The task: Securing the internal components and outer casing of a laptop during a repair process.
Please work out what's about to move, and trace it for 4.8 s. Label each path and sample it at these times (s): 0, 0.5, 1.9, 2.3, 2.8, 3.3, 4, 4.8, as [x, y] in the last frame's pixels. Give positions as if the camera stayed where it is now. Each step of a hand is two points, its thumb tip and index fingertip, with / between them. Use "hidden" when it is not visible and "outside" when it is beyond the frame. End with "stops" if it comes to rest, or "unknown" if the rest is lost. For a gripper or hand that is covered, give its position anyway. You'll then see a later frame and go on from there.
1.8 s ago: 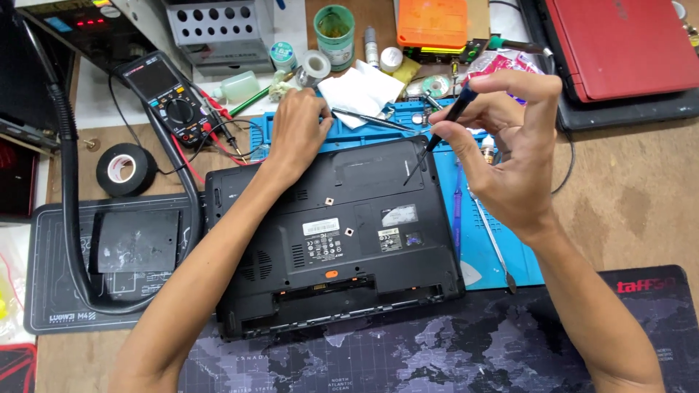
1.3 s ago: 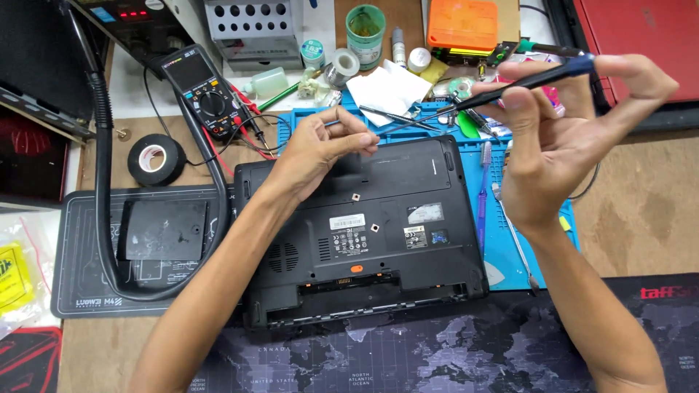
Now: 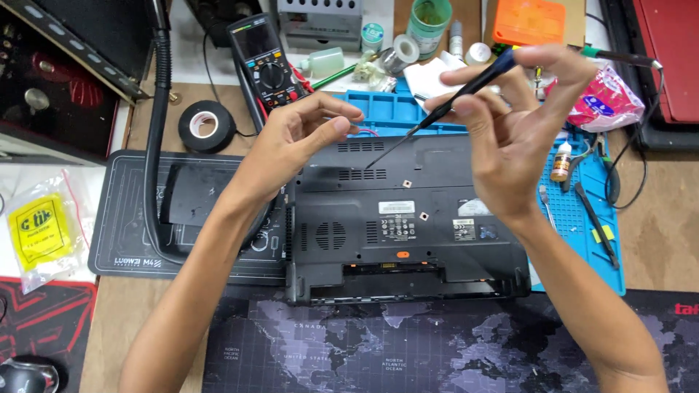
black screwdriver with blue cap: [450, 106] [353, 140] [332, 138] [341, 144] [341, 137] [337, 133] [334, 130] [461, 115]
left hand: [349, 125]/[359, 119] [333, 154]/[348, 147] [340, 160]/[346, 170] [344, 174]/[336, 165] [339, 165]/[344, 164] [338, 153]/[349, 176] [334, 165]/[350, 175] [393, 125]/[392, 129]
right hand: [463, 91]/[517, 69] [363, 143]/[388, 117] [335, 144]/[343, 122] [316, 154]/[356, 123] [314, 142]/[350, 109] [330, 130]/[343, 92] [326, 137]/[334, 94] [455, 124]/[459, 111]

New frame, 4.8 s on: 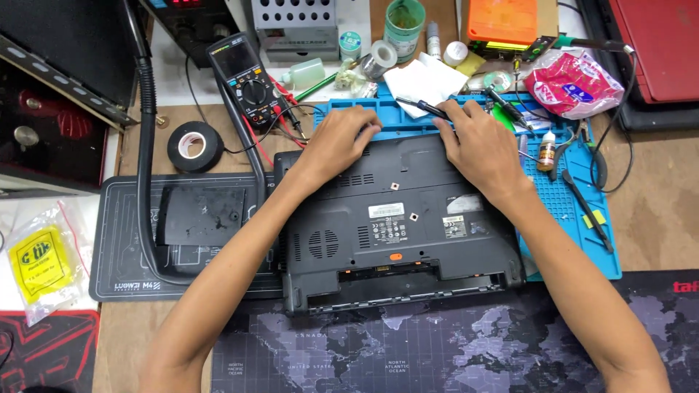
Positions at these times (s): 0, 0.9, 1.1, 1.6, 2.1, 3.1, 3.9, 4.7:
black screwdriver with blue cap: [442, 114] [447, 115] [446, 116] [449, 111] [541, 65] [507, 87] [419, 145] [418, 140]
left hand: [377, 129]/[376, 133] [391, 112]/[393, 108] [393, 111]/[392, 111] [386, 113]/[381, 111] [380, 113]/[373, 109] [396, 133]/[388, 127] [410, 173]/[409, 150] [416, 155]/[410, 159]
right hand: [438, 123]/[440, 110] [440, 120]/[448, 114] [441, 121]/[447, 115] [448, 117]/[445, 105] [531, 59]/[542, 50] [519, 77]/[544, 58] [421, 155]/[443, 122] [405, 151]/[439, 121]

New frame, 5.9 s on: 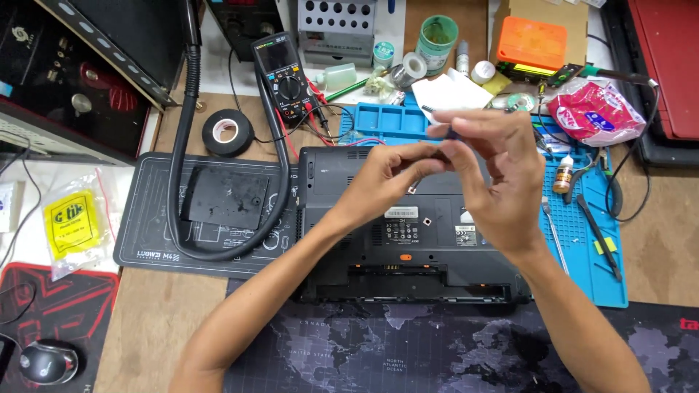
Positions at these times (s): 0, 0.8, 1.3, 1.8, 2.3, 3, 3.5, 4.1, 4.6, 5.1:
black Acer laptop: [413, 224] [413, 224] [413, 224] [413, 224] [413, 224] [409, 226] [408, 223] [431, 158] [419, 190] [414, 192]
black screwdriver with blue cap: [446, 140] [448, 143] [541, 86] [545, 148] [538, 142] [525, 143] stops
left hand: [440, 165]/[453, 163] [445, 170]/[433, 160] [442, 168]/[449, 158] [468, 199]/[473, 192] [454, 193]/[456, 188] [347, 204]/[334, 172] [323, 212]/[295, 175] [292, 199]/[252, 147] [288, 187]/[286, 166] [303, 236]/[294, 171]
right hand: [449, 143]/[459, 129] [443, 143]/[463, 128] [536, 85]/[557, 55] [539, 161]/[540, 137] [547, 168]/[548, 142] [495, 197]/[512, 175] [479, 200]/[516, 189] [554, 178]/[595, 131] [539, 196]/[551, 180] [575, 218]/[547, 188]

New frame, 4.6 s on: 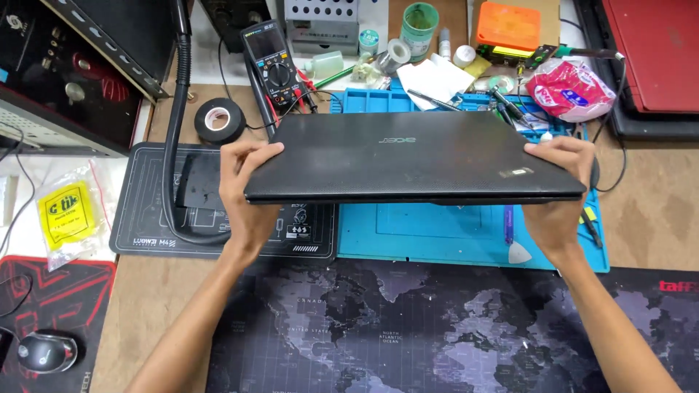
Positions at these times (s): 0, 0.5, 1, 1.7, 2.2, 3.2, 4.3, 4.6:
black Acer laptop: [406, 157] [402, 162] [392, 182] [386, 183] [391, 183] [313, 199] outside outside
left hand: [282, 166]/[279, 144] [298, 212]/[286, 150] [266, 188]/[299, 177] [290, 195]/[280, 162] [294, 188]/[298, 172] [212, 228]/[225, 216] outside outside
right hand: [520, 163]/[530, 147] [555, 184]/[528, 158] [500, 179]/[493, 165] [480, 180]/[477, 168] [487, 182]/[506, 171] [435, 174]/[441, 160] [121, 189]/[136, 176] [95, 201]/[114, 192]

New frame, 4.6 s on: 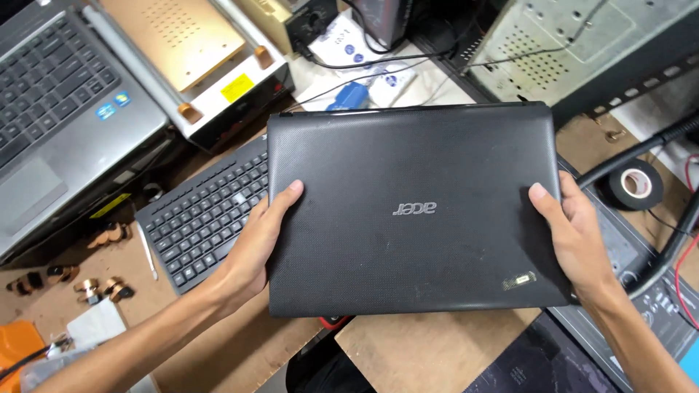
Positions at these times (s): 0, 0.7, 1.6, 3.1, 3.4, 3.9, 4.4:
black Acer laptop: [415, 210] [298, 225] [278, 229] [278, 256] [294, 271] [301, 286] [298, 276]
left hand: [299, 185]/[323, 193] [172, 236]/[193, 235] [158, 252]/[176, 257] [151, 294]/[166, 281] [180, 300]/[198, 290] [198, 313]/[213, 311] [191, 309]/[205, 301]
right hand: [536, 188]/[527, 180] [412, 155]/[404, 140] [383, 148]/[386, 136] [412, 160]/[426, 110] [403, 162]/[417, 111] [377, 198]/[381, 194] [385, 181]/[393, 152]

